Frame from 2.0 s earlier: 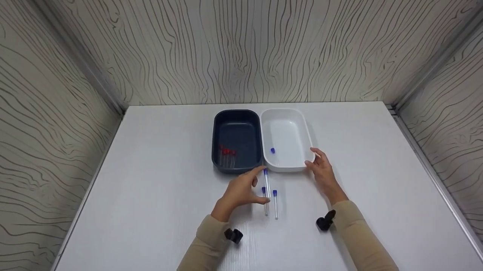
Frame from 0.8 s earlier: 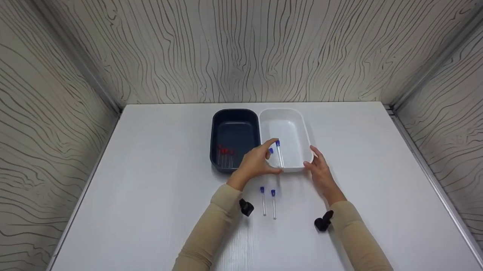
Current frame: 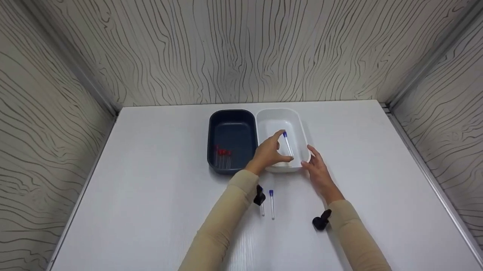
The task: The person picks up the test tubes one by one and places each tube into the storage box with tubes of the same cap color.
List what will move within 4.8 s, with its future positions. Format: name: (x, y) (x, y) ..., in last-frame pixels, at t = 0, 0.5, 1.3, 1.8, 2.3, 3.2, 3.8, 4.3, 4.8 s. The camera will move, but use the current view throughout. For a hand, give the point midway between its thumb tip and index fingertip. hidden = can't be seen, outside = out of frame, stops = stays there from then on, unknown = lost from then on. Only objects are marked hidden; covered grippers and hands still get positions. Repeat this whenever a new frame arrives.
clear test tube with blue cap: (288, 145) (288, 148) (284, 157) stops
left hand: (294, 151) (294, 155) (293, 160) (295, 157) (297, 159) (292, 175) (283, 189) (273, 199) (270, 204)

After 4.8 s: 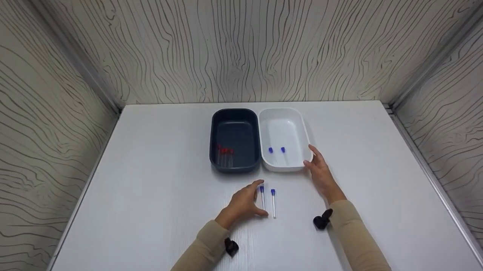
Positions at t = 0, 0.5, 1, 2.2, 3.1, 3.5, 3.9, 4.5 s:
clear test tube with blue cap: (263, 201) (263, 201) (263, 201) (267, 192) (276, 179) (278, 171) (280, 166) (282, 157)
left hand: (271, 204) (270, 206) (270, 206) (274, 199) (283, 186) (286, 178) (287, 173) (290, 164)

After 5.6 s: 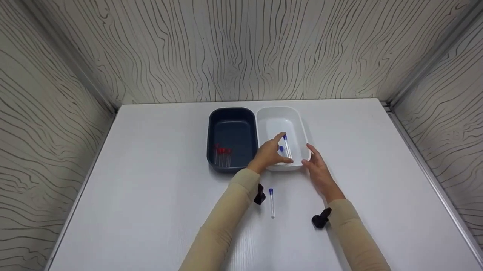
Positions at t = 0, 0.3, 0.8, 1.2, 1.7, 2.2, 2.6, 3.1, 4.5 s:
left hand: (295, 153) (297, 155) (297, 157) (296, 157) (297, 157) (298, 155) (299, 159) (298, 170) (280, 203)

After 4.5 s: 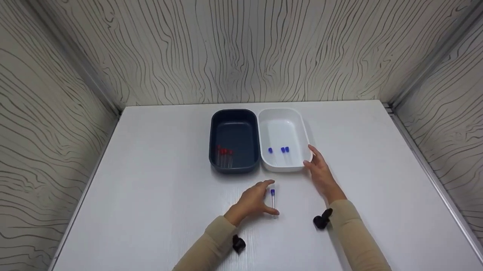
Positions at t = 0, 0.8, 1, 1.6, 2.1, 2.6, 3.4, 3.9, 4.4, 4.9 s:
clear test tube with blue cap: (273, 203) (273, 203) (273, 203) (276, 198) (277, 186) (276, 173) (282, 154) (287, 149) (291, 149) (288, 151)
left hand: (282, 203) (280, 209) (280, 210) (282, 205) (285, 192) (284, 179) (289, 161) (294, 155) (298, 155) (295, 157)

